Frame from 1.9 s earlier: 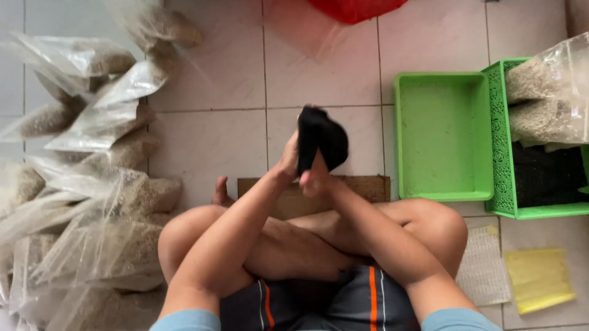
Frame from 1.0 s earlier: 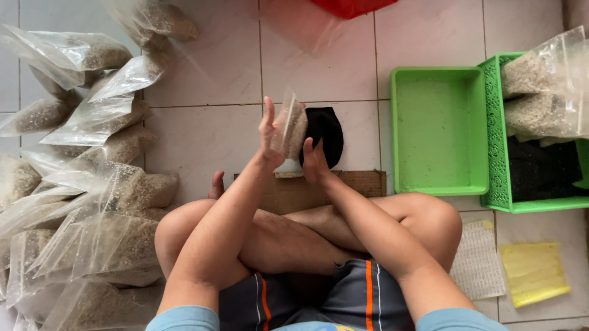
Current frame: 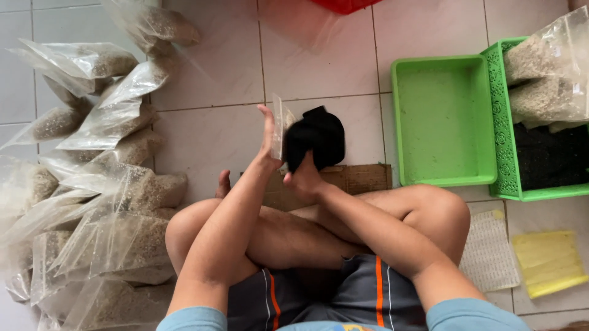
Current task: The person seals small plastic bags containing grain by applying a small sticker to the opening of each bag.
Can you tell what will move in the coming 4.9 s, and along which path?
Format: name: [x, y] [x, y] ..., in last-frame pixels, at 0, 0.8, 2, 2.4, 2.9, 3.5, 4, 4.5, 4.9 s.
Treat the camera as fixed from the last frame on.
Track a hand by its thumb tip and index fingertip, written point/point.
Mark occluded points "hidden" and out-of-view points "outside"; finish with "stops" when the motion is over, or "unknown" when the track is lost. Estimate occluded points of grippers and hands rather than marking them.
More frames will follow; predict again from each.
black cloth: [316, 136] [325, 128] [314, 134] [315, 133] [326, 125] [326, 119] [323, 116] [320, 151] [311, 164]
small clear bag of grain: [281, 131] [288, 139] [279, 138] [280, 138] [295, 142] [307, 138] [307, 133] [305, 134] [310, 125]
left hand: [256, 106]/[296, 117] [267, 109]/[298, 117] [273, 92]/[304, 110] [267, 102]/[297, 110] [304, 141]/[284, 144] [290, 135]/[292, 142] [291, 124]/[300, 128] [295, 115]/[306, 108] [304, 110]/[295, 90]
right hand: [284, 171]/[294, 141] [308, 140]/[311, 123] [292, 162]/[279, 147] [293, 158]/[294, 156] [309, 130]/[309, 144] [326, 117]/[312, 122] [325, 109]/[319, 110] [327, 121]/[308, 127] [318, 130]/[303, 135]

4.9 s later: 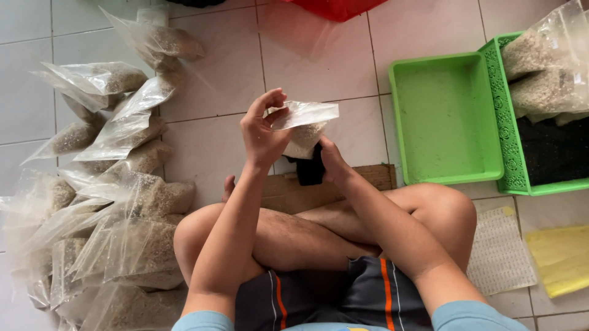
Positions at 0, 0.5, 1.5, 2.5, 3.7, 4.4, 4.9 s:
black cloth: [310, 167] [313, 132] [330, 124] [317, 139] [307, 145] [300, 148] [318, 131]
small clear bag of grain: [305, 129] [305, 137] [302, 143] [297, 134] [288, 136] [284, 128] [309, 153]
left hand: [295, 114]/[284, 96] [335, 146]/[263, 95] [284, 141]/[317, 133] [287, 134]/[293, 105] [250, 126]/[278, 105] [257, 133]/[279, 111] [314, 129]/[300, 107]
right hand: [315, 133]/[301, 139] [322, 133]/[309, 131] [314, 156]/[303, 120] [306, 173]/[287, 151] [294, 184]/[287, 171] [287, 205]/[271, 174] [327, 120]/[310, 118]

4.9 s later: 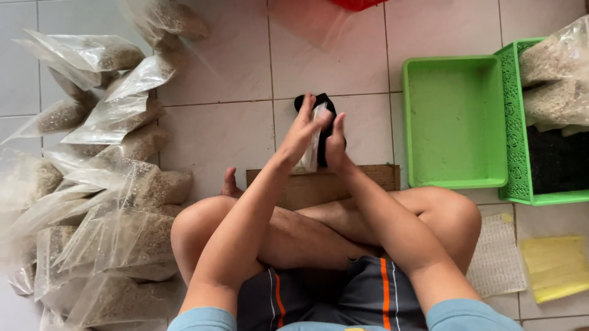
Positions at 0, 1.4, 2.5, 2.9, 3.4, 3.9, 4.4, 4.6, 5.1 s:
black cloth: [324, 120] [331, 141] [348, 114] [340, 119] [329, 127] [322, 141] [320, 131] [308, 154] [323, 137]
small clear bag of grain: [313, 143] [308, 128] [266, 91] [264, 95] [253, 89] [248, 97] [242, 98] stops
left hand: [322, 117]/[307, 93] [294, 96]/[306, 103] [263, 105]/[291, 68] [264, 105]/[276, 80] [262, 101]/[263, 77] [273, 113]/[255, 98] [273, 118]/[258, 100] [277, 119]/[261, 100] [268, 114]/[266, 99]
right hand: [335, 109]/[316, 106] [327, 112]/[324, 123] [331, 132]/[330, 116] [328, 130]/[319, 123] [331, 131]/[330, 121] [313, 153]/[315, 145] [317, 149]/[315, 140] [320, 145]/[317, 135] [309, 147]/[305, 140]

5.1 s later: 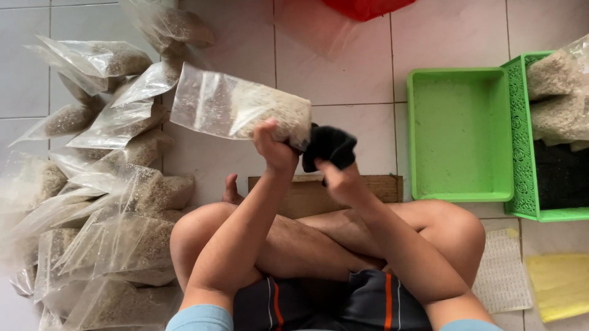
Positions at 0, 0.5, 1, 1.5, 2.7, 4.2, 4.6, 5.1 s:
black cloth: [329, 148] [324, 151] [343, 135] [347, 140] [334, 139] [377, 135] [350, 141] [330, 138]
small clear bag of grain: [247, 109] [254, 109] [268, 104] [307, 99] hidden [296, 122] [305, 127] [305, 129]
left hand: [274, 123]/[273, 109] [259, 114]/[267, 104] [266, 109]/[275, 97] [321, 139]/[308, 102] [332, 163]/[303, 96] [336, 153]/[286, 84] [313, 115]/[297, 86] [318, 123]/[305, 87]
right hand: [314, 158]/[311, 150] [324, 154]/[323, 154] [329, 153]/[325, 139] [363, 125]/[360, 122] [324, 149]/[321, 160] [391, 125]/[381, 119] [331, 139]/[327, 150] [305, 142]/[310, 140]

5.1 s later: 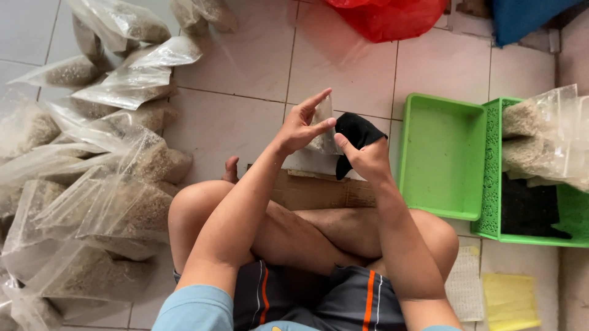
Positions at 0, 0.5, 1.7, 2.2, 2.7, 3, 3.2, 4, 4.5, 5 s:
black cloth: [356, 135] [359, 130] [362, 125] [360, 135] [356, 135] [351, 123] [350, 122] [354, 118] [347, 129] [360, 142]
small clear bag of grain: [322, 127] [330, 129] [337, 139] [335, 137] [333, 130] [335, 130] [331, 130] [334, 133] stops
left hand: [336, 123]/[330, 88] [334, 126]/[336, 92] [343, 124]/[354, 100] [319, 130]/[329, 104] [328, 114]/[332, 110] [330, 115]/[335, 113] [331, 114]/[336, 112] [335, 114]/[338, 111] [335, 111]/[340, 109] [328, 103]/[332, 102]
right hand: [333, 135]/[335, 135] [341, 124]/[344, 124] [344, 138]/[366, 129] [352, 133]/[367, 140] [350, 126]/[356, 131] [345, 108]/[344, 118] [342, 126]/[341, 125] [359, 122]/[348, 117] [352, 123]/[359, 125] [368, 137]/[364, 131]

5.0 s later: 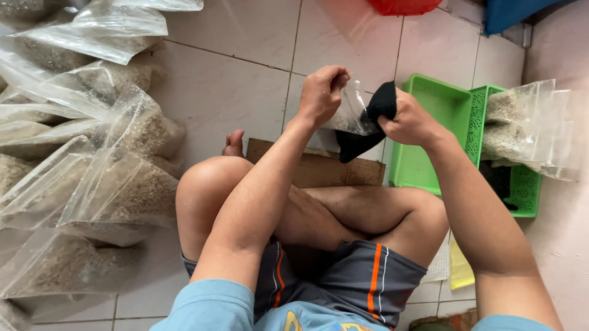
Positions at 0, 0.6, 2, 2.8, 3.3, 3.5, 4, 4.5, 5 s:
black cloth: [372, 124] [381, 134] [367, 129] [353, 148] [390, 134] [390, 128] [392, 120] [376, 118] [376, 95]
left hand: [346, 77]/[350, 76] [349, 76]/[352, 75] [351, 79]/[356, 81] [344, 74]/[350, 77] [368, 92]/[356, 71] [365, 96]/[356, 72] [364, 97]/[360, 74] [360, 104]/[369, 77] [358, 92]/[367, 86]
right hand: [381, 120]/[377, 112] [393, 133]/[385, 129] [372, 130]/[373, 133] [370, 155]/[374, 156] [417, 143]/[413, 135] [419, 138]/[409, 114] [408, 139]/[403, 122] [380, 124]/[379, 124] [373, 97]/[386, 111]

